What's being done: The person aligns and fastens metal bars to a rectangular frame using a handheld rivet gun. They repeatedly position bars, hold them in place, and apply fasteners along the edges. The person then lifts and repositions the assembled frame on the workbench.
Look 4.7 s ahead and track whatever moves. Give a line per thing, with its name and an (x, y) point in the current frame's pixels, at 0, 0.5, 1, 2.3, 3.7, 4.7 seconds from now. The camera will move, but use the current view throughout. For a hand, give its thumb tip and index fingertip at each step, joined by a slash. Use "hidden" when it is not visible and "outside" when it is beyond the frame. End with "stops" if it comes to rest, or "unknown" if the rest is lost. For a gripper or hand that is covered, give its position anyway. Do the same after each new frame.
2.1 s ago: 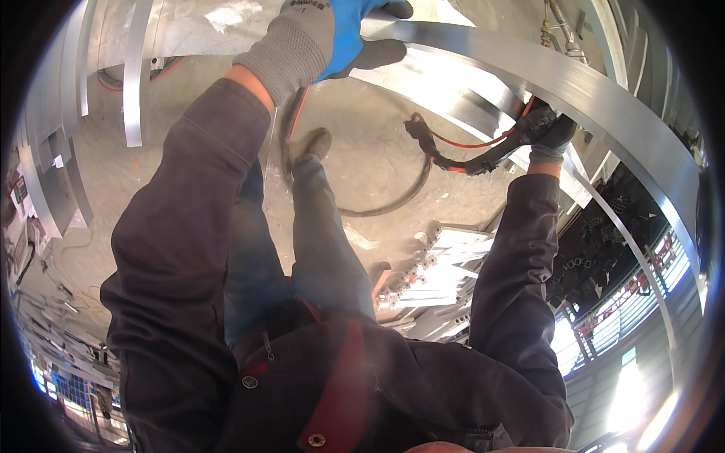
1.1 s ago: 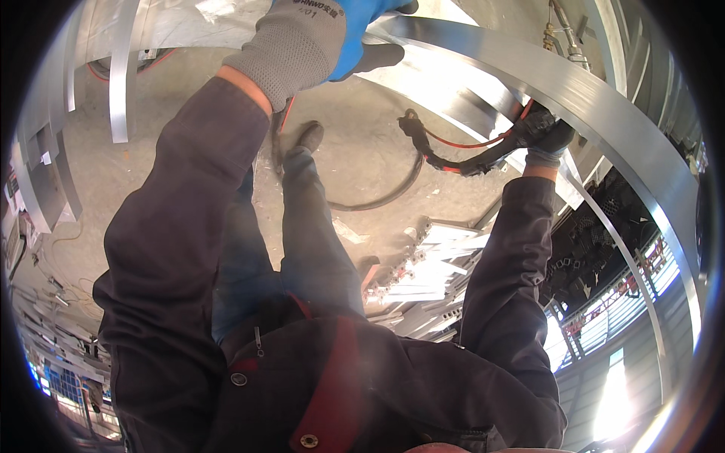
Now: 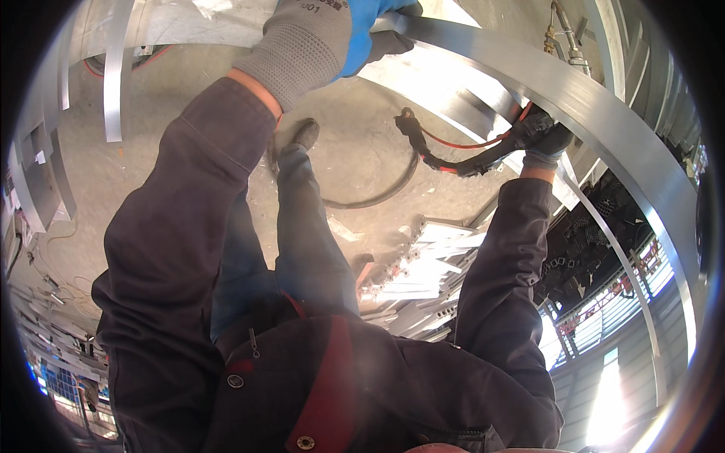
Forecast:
silver handheld welding gun with cable: (575, 68) (575, 68) (575, 69) (559, 96) (537, 118) (573, 138)
aluminum frame with upright bar: (553, 77) (552, 75) (551, 76) (546, 44) hidden (559, 106)
left hand: (394, 36)/(399, 21) (396, 33)/(401, 20) (400, 32)/(404, 20) (378, 35)/outside unknown
right hand: (542, 109)/(547, 92) (550, 110)/(549, 93) (556, 111)/(551, 92) (569, 101)/(547, 78) (563, 93)/(543, 77) (560, 143)/(541, 125)

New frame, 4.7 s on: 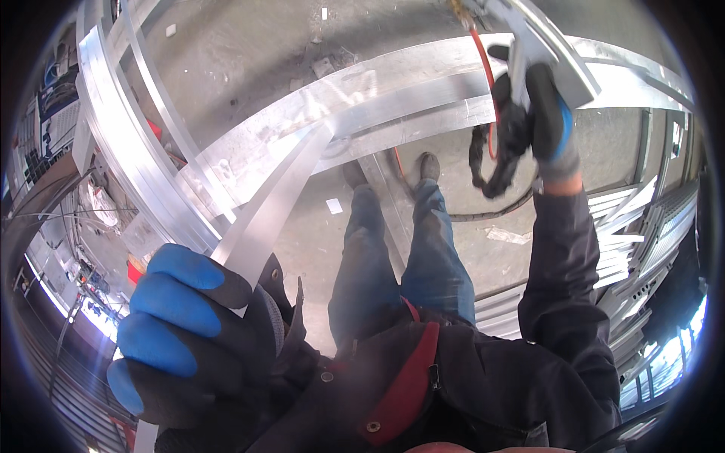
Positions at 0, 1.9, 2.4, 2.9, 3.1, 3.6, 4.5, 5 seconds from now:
silver handheld welding gun with cable: (542, 48) (458, 172) (468, 168) (477, 187) (472, 184) (501, 101) (444, 76) (446, 121)
aluminum frame with upright bar: (263, 215) (274, 133) (329, 180) (271, 236) (263, 235) (263, 234) (253, 218) (244, 190)
left hand: (189, 396)/(207, 382) (186, 266)/(183, 288) (114, 391)/(152, 333) (105, 413)/(95, 353) (115, 417)/(97, 368) (149, 431)/(113, 380) (293, 181)/(271, 151) (318, 145)/(310, 127)
right hand: (526, 73)/(499, 71) (470, 218)/(453, 197) (468, 218)/(452, 206) (467, 240)/(461, 238) (470, 227)/(451, 209) (498, 90)/(452, 98) (443, 27)/(416, 44) (444, 30)/(416, 45)

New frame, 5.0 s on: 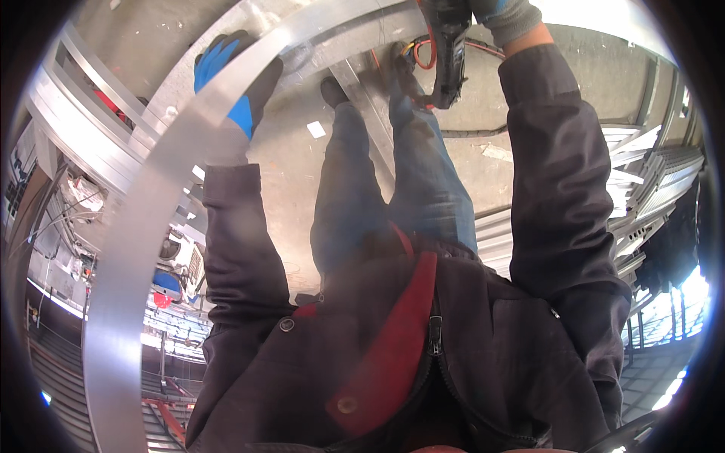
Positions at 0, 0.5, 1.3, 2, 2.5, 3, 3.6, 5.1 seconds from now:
silver handheld welding gun with cable: (444, 11) (448, 35) (445, 25) (443, 22) (443, 17) outside outside outside
aluminum frame with upright bar: (187, 136) (169, 127) (175, 130) (181, 137) (185, 135) (210, 155) (200, 152) (200, 152)
left hand: (273, 61)/(260, 41) (263, 67)/(253, 54) (283, 53)/(274, 40) (280, 56)/(268, 44) (282, 55)/(271, 38) (274, 57)/(258, 36) (291, 99)/(224, 49) unknown

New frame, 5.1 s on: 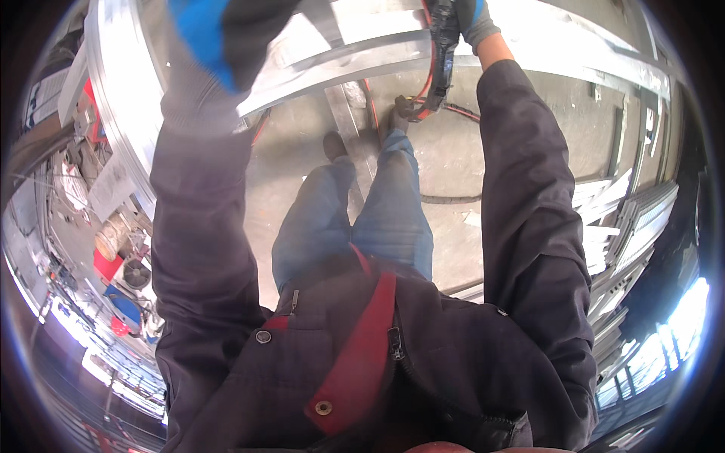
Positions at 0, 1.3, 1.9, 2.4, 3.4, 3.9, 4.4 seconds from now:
silver handheld welding gun with cable: (446, 9) outside outside outside outside outside (468, 10)
aluminum frame with upright bar: (323, 25) hidden outside outside (488, 2) (492, 0) outside
left hand: outside (308, 0)/outside (317, 39)/(306, 29) (319, 39)/(307, 32) (321, 39)/(309, 33) (319, 41)/(309, 33) (282, 45)/(278, 8)
right hand: outside outside (451, 12)/outside outside outside outside (444, 3)/outside

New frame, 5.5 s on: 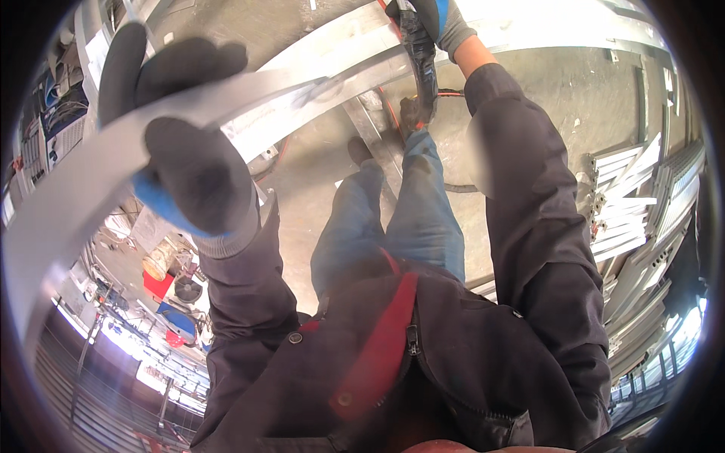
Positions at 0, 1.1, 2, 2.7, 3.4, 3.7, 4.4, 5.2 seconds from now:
silver handheld welding gun with cable: (408, 11) outside (448, 9) (421, 73) (422, 73) (424, 83) stops
aluminum frame with upright bar: (181, 111) (271, 117) (263, 114) (265, 129) (267, 133) (265, 133) (259, 129) (259, 133)
left hand: (139, 138)/(140, 40) (176, 107)/(196, 152) (164, 106)/(184, 162) (177, 100)/(193, 152) (187, 93)/(188, 158) (185, 97)/(191, 151) (164, 119)/(168, 180) (184, 107)/(180, 173)
right hand: outside (396, 9)/outside (445, 63)/(431, 43) (428, 104)/(432, 120) (429, 103)/(433, 120) (433, 130)/(418, 116) stops

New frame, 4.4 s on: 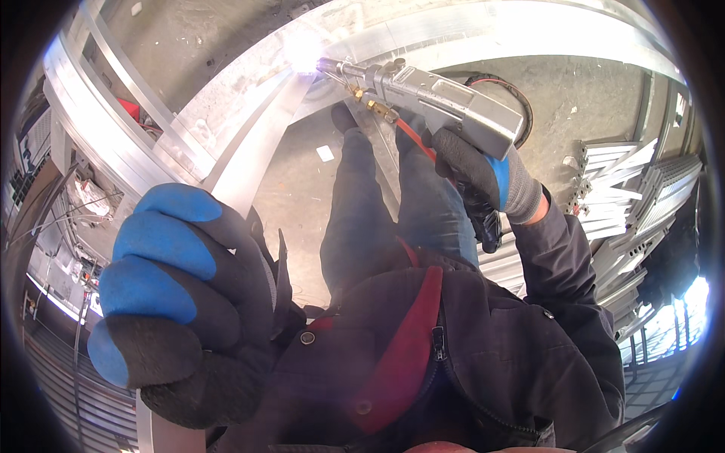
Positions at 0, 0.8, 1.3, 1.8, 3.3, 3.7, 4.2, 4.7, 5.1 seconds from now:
silver handheld welding gun with cable: (444, 102) (446, 109) (447, 118) (453, 192) (399, 232) (325, 208) (288, 181) (283, 172) (277, 176)
aluminum frame with upright bar: (240, 168) (241, 168) (245, 172) (244, 232) outside outside outside stops
left hand: (151, 330)/(182, 352) (165, 308)/(198, 359) (159, 292)/(194, 351) (126, 266)/(168, 243) unknown
right hand: (443, 158)/(427, 142) (445, 163)/(429, 147) (453, 170)/(440, 156) (467, 216)/(446, 191) (413, 269)/(408, 236) (354, 248)/(362, 222) (319, 223)/(330, 199) (309, 214)/(321, 196) (305, 217)/(313, 197)

